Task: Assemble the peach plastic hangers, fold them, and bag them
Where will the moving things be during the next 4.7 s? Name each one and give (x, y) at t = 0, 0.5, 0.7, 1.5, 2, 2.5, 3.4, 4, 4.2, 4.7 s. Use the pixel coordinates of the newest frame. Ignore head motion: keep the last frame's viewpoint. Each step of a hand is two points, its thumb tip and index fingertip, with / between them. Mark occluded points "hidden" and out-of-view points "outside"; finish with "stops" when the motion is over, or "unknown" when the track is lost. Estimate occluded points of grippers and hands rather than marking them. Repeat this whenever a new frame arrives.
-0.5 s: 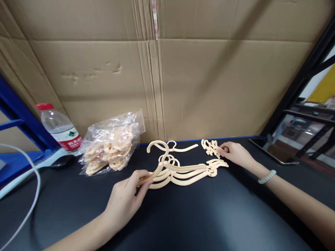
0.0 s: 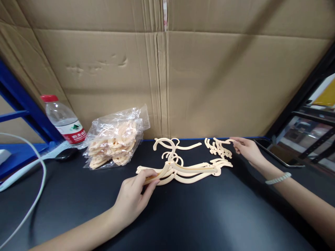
peach plastic hanger: (170, 165) (167, 160) (167, 159) (171, 168) (172, 168) (170, 160) (176, 177) (175, 174) stops
peach hanger end piece: (218, 148) (210, 148) (218, 141) (215, 157) (212, 157) (216, 153) (227, 171) (221, 172) (221, 172) hidden
left hand: (156, 179)/(156, 176) (155, 176)/(158, 169) (155, 176)/(157, 170) (156, 177)/(161, 172) (156, 178)/(161, 173) (156, 178)/(161, 171) (158, 186)/(158, 191) (156, 184)/(157, 186) (155, 185)/(162, 178) (154, 183)/(163, 166)

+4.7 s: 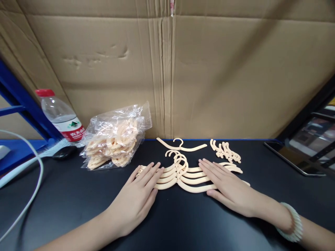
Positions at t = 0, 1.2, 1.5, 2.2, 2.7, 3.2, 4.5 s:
peach plastic hanger: (180, 148) (180, 148) (180, 148) (180, 148) (180, 149) (180, 147) (177, 166)
peach hanger end piece: hidden (228, 150) (228, 151) (226, 149) (225, 148) (229, 145) (233, 159)
left hand: (155, 188)/(165, 170) (157, 187)/(166, 168) (157, 189)/(166, 172) (155, 186)/(165, 172) (173, 149)/(176, 144) (173, 147)/(174, 141) (161, 181)/(167, 174)
right hand: (207, 190)/(198, 166) (229, 151)/(232, 150) (225, 154)/(226, 150) (228, 152)/(229, 153) (227, 149)/(228, 152) (231, 142)/(232, 143) (223, 169)/(221, 168)

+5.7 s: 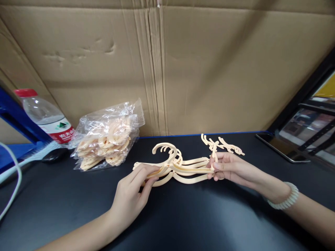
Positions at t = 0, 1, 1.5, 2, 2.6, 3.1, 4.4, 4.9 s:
peach plastic hanger: (173, 174) (173, 174) (173, 174) (173, 174) (173, 174) (173, 174) (175, 164) (178, 158)
peach plastic hanger: (169, 164) (170, 165) (170, 169) (170, 162) (152, 143) (172, 181) (174, 169) (178, 162)
peach plastic hanger: (173, 171) (173, 171) (173, 171) (173, 171) (173, 171) (173, 171) (176, 160) (179, 155)
peach plastic hanger: (172, 166) (172, 166) (172, 166) (172, 166) (172, 166) (172, 166) (175, 157) (178, 151)
peach plastic hanger: (171, 162) (171, 162) (171, 162) (171, 162) (171, 162) (171, 162) (174, 153) (177, 148)
peach hanger end piece: (214, 155) (218, 153) (215, 156) (220, 153) (221, 148) (230, 184) hidden hidden
left hand: (154, 177)/(159, 172) (154, 176)/(160, 172) (154, 177)/(160, 173) (153, 177)/(159, 171) (142, 164)/(146, 157) (152, 196)/(156, 200) (174, 198)/(174, 166) (177, 177)/(173, 153)
right hand: (212, 166)/(213, 167) (214, 162)/(215, 165) (211, 166)/(212, 168) (209, 162)/(213, 163) (228, 148)/(226, 146) (239, 183)/(236, 183) (198, 175)/(194, 154) (200, 169)/(197, 150)

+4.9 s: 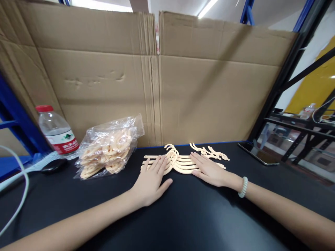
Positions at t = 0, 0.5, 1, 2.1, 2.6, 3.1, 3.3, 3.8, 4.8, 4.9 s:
peach plastic hanger: (173, 163) (169, 169) (171, 162) stops
peach plastic hanger: (173, 167) (168, 173) (171, 166) (172, 167) stops
peach plastic hanger: (174, 160) (169, 166) (172, 160) stops
peach hanger end piece: hidden hidden hidden (220, 156) (220, 156) (219, 153) (218, 151) (215, 144) (137, 181) (137, 178)
left hand: (172, 179)/(169, 159) (160, 180)/(162, 163) (166, 173)/(164, 158) (152, 182)/(158, 179) (153, 184)/(158, 184) (153, 185)/(157, 185) (153, 185)/(157, 186) (157, 187)/(162, 185) (153, 183)/(151, 186) (151, 184)/(150, 186)
right hand: (192, 172)/(189, 157) (187, 179)/(191, 161) (189, 170)/(191, 155) (192, 182)/(185, 184) (217, 147)/(213, 147) (220, 155)/(224, 157) (219, 152)/(222, 154) (215, 146)/(217, 149) (177, 174)/(182, 175) (177, 173)/(183, 175)

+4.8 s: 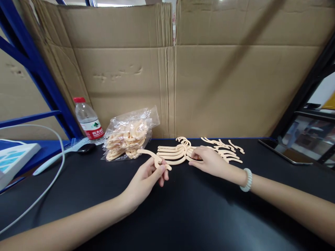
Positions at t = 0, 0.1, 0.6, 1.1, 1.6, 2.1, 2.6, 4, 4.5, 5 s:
peach plastic hanger: (186, 157) (186, 157) (204, 161) (207, 163) (209, 165) (208, 166) (207, 172) (196, 171) (192, 168) (191, 169)
peach hanger end piece: (229, 160) (229, 160) (236, 164) (246, 169) (246, 168) (245, 167) (246, 174) (245, 175) (242, 178) (244, 176)
peach hanger end piece: (156, 158) (155, 156) (149, 156) (155, 160) (158, 159) (160, 162) (155, 165) (150, 177) (147, 174) (148, 174)
left hand: (169, 164)/(167, 168) (167, 165)/(166, 168) (164, 164)/(161, 166) (167, 169)/(164, 170) (168, 173)/(166, 175) (170, 176)/(167, 178) (170, 176)/(164, 181) (183, 228)/(187, 185) (176, 214)/(181, 181) (152, 182)/(153, 177)
right hand: (190, 162)/(196, 163) (190, 161)/(197, 164) (202, 166)/(204, 165) (207, 164)/(208, 175) (209, 168)/(209, 177) (208, 170)/(208, 180) (208, 177)/(206, 186) (198, 169)/(194, 154) (217, 174)/(211, 169) (242, 182)/(239, 176)

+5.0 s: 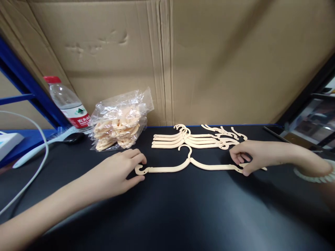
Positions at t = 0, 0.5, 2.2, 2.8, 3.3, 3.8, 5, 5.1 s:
peach plastic hanger: (185, 142) (185, 142) (185, 142) (185, 142) (185, 142) (185, 139) (208, 146) (207, 148)
peach hanger end piece: (228, 143) (228, 143) (228, 143) (228, 143) (231, 144) (235, 146) hidden hidden
peach hanger end piece: (239, 135) (239, 135) (242, 133) (191, 180) (157, 159) (135, 140) (131, 147) (129, 148)
left hand: (144, 175)/(145, 169) (132, 169)/(133, 172) (140, 150)/(140, 151) (184, 185)/(185, 183) (168, 176)/(165, 171) (150, 152)/(146, 149) (150, 159)/(144, 160) (151, 160)/(144, 161)
right hand: (245, 172)/(241, 166) (244, 168)/(243, 163) (239, 130)/(247, 135) (185, 186)/(185, 181) (204, 148)/(201, 148) (203, 146)/(204, 147) (217, 147)/(209, 148) (217, 149)/(209, 152)

